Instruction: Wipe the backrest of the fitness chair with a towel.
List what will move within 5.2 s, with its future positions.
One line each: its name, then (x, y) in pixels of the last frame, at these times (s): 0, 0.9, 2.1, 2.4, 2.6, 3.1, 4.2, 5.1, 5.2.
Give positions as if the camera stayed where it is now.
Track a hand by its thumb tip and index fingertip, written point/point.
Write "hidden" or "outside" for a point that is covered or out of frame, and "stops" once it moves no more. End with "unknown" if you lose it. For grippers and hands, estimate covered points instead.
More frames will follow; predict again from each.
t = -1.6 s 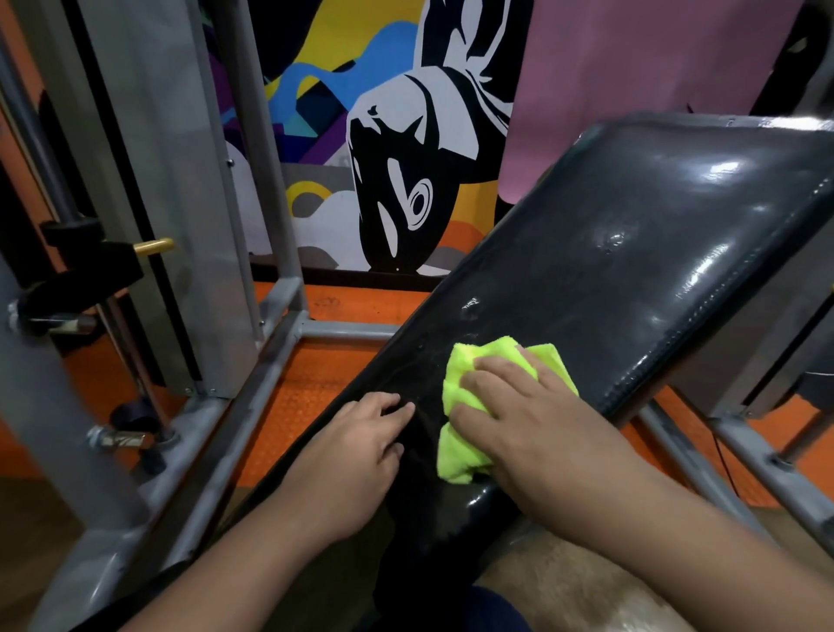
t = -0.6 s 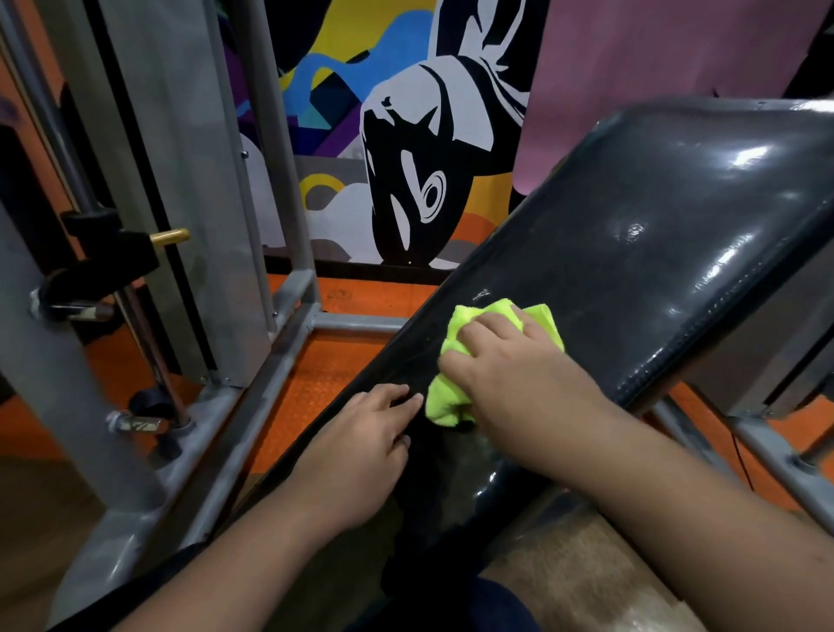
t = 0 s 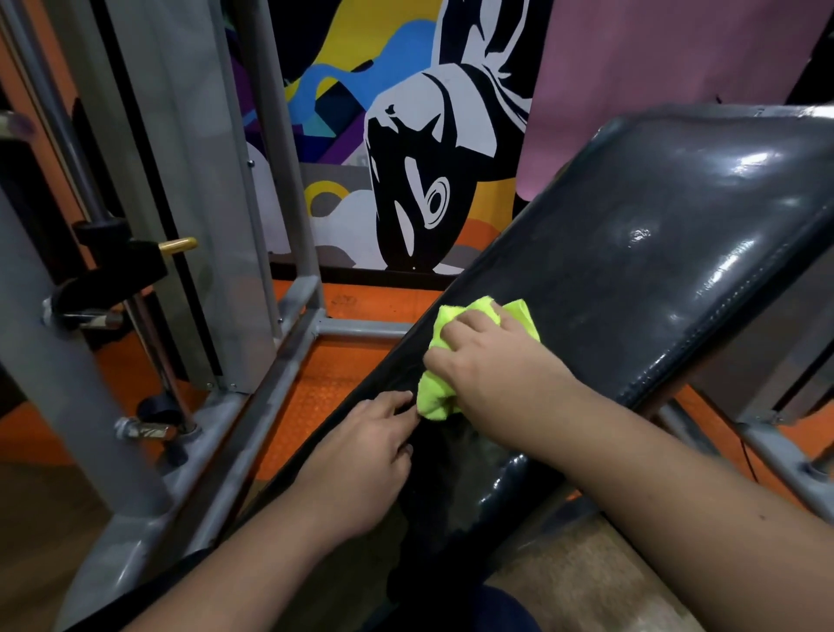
neon yellow-green towel: (469, 348) (442, 346) (418, 340) (416, 339) (412, 329) (409, 329) (379, 361) (400, 365) (398, 366)
left hand: (406, 440)/(431, 397) (406, 444)/(425, 394) (348, 455)/(375, 403) (350, 455)/(376, 404) (348, 455)/(375, 404) (349, 456)/(375, 406) (344, 453)/(376, 401) (345, 465)/(371, 413) (344, 468)/(376, 420)
right hand: (456, 391)/(429, 360) (432, 387)/(404, 350) (414, 367)/(387, 338) (410, 365)/(384, 339) (401, 355)/(378, 325) (396, 353)/(384, 326) (373, 375)/(364, 357) (387, 399)/(369, 365) (384, 411)/(367, 372)

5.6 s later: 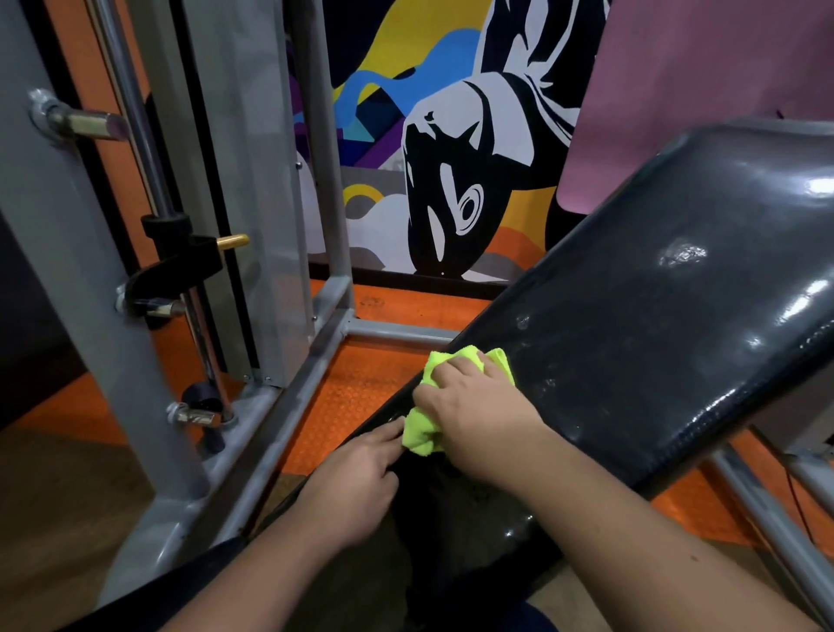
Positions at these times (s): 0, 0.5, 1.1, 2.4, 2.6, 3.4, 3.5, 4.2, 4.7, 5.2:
neon yellow-green towel: (452, 391) (457, 413) (471, 443) (501, 490) (507, 476) (528, 520) (517, 516) (496, 544) (467, 518) (457, 489)
left hand: (380, 475)/(424, 444) (380, 470)/(421, 424) (385, 465)/(412, 412) (382, 500)/(412, 443) (377, 505)/(409, 451) (375, 518)/(411, 463) (375, 520)/(411, 462) (372, 528)/(410, 467) stops
right hand: (439, 428)/(417, 389) (444, 451)/(420, 410) (463, 488)/(437, 450) (488, 541)/(466, 509) (497, 538)/(470, 502) (519, 549)/(498, 535) (504, 556)/(486, 537) (479, 581)/(467, 569) (456, 572)/(440, 549) (451, 549)/(428, 511)

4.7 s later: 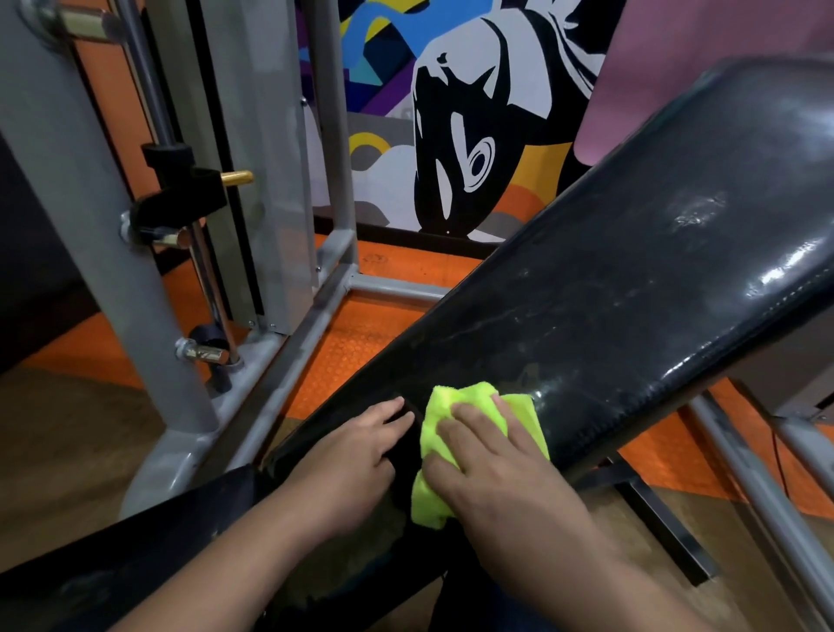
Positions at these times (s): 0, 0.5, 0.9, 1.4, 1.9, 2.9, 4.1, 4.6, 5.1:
neon yellow-green towel: (472, 444) (463, 420) (451, 429) (442, 391) (430, 376) (408, 360) (384, 344) (385, 338) (384, 356)
left hand: (380, 455)/(416, 401) (378, 456)/(420, 401) (371, 455)/(416, 405) (356, 451)/(395, 398) (354, 461)/(399, 406) (336, 458)/(370, 397) (340, 468)/(367, 399) stops
right hand: (460, 490)/(444, 472) (455, 472)/(434, 438) (443, 493)/(421, 450) (433, 445)/(413, 411) (414, 416)/(391, 383) (400, 393)/(375, 361) (379, 358)/(367, 339) (378, 353)/(362, 329) (377, 379)/(357, 354)

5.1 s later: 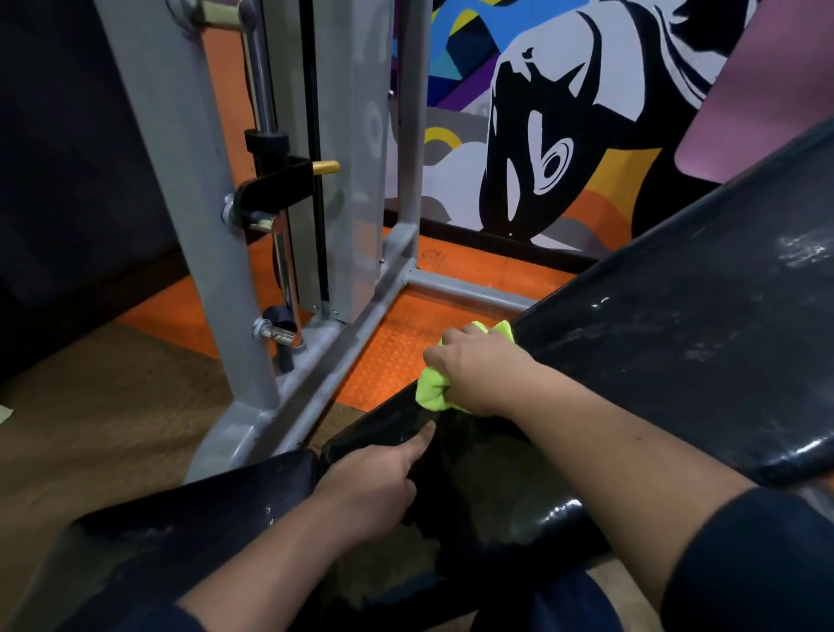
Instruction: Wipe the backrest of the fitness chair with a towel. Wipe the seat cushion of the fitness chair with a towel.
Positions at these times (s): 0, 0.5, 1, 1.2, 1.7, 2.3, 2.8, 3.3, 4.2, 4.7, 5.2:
neon yellow-green towel: (459, 362) (468, 388) (473, 418) (471, 416) (482, 441) (491, 483) (506, 509) (507, 555) (474, 517) (462, 486) (458, 451)
left hand: (406, 475)/(438, 406) (401, 481)/(442, 419) (402, 481)/(443, 415) (402, 477)/(442, 416) (406, 470)/(439, 407) (408, 474)/(438, 407) (407, 479)/(436, 406) (421, 492)/(441, 446) (386, 536)/(422, 482) (388, 539)/(423, 487) (388, 544)/(409, 537)
right hand: (450, 385)/(430, 356) (459, 422)/(432, 387) (465, 453)/(434, 414) (460, 458)/(431, 420) (471, 500)/(439, 443) (485, 542)/(461, 513) (499, 563)/(479, 541) (498, 606)/(483, 585) (476, 576)/(452, 545) (456, 546)/(433, 512) (449, 513)/(423, 471)

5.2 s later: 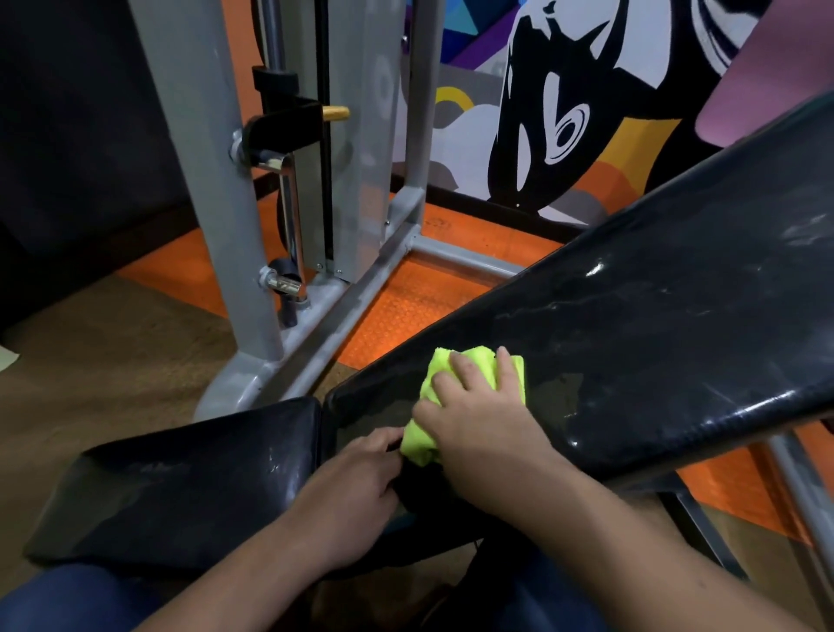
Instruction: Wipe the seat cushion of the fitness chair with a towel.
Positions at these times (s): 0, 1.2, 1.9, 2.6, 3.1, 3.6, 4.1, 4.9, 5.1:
neon yellow-green towel: (461, 395) (439, 346) (433, 342) (424, 334) (410, 347) (413, 357) (425, 378) (433, 436) (431, 450)
left hand: (391, 478)/(410, 474) (387, 477)/(425, 423) (387, 479)/(425, 426) (386, 478)/(424, 424) (384, 479)/(421, 427) (384, 483)/(423, 429) (371, 486)/(393, 463) (357, 517)/(385, 468) (357, 517)/(387, 460)
right hand: (450, 452)/(426, 412) (431, 378)/(406, 348) (430, 359)/(412, 338) (422, 340)/(406, 324) (404, 364)/(390, 341) (407, 387)/(383, 360) (418, 416)/(390, 381) (432, 481)/(401, 456) (437, 505)/(402, 476)

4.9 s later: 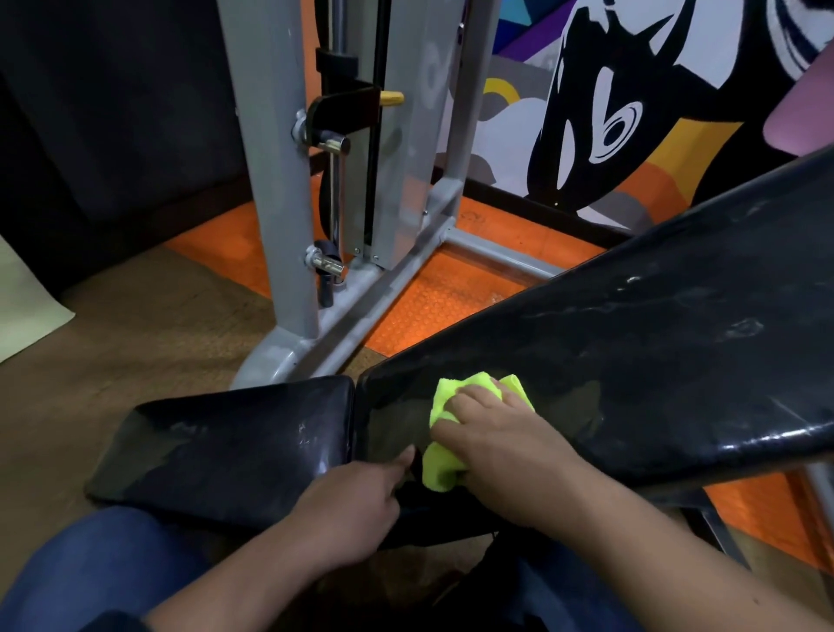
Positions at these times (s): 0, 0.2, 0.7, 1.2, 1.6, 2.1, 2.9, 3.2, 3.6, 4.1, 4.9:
neon yellow-green towel: (470, 422) (467, 435) (462, 429) (456, 474) (452, 442) (446, 451) (427, 400) (420, 388) (418, 361) (415, 359) (399, 359)
left hand: (390, 492)/(418, 449) (390, 492)/(421, 442) (382, 481)/(411, 449) (377, 451)/(407, 423) (370, 445)/(396, 414) (366, 435)/(390, 409) (365, 419)/(385, 392) (360, 415)/(377, 387) (353, 415)/(371, 387) (350, 411)/(366, 390) (320, 398)/(320, 395)
right hand: (467, 465)/(437, 438) (470, 489)/(437, 458) (457, 498)/(426, 452) (454, 525)/(433, 503) (450, 502)/(426, 469) (447, 518)/(419, 473) (423, 439)/(401, 409) (413, 422)/(393, 394) (405, 393)/(391, 367) (406, 381)/(395, 360) (394, 372)/(384, 355)

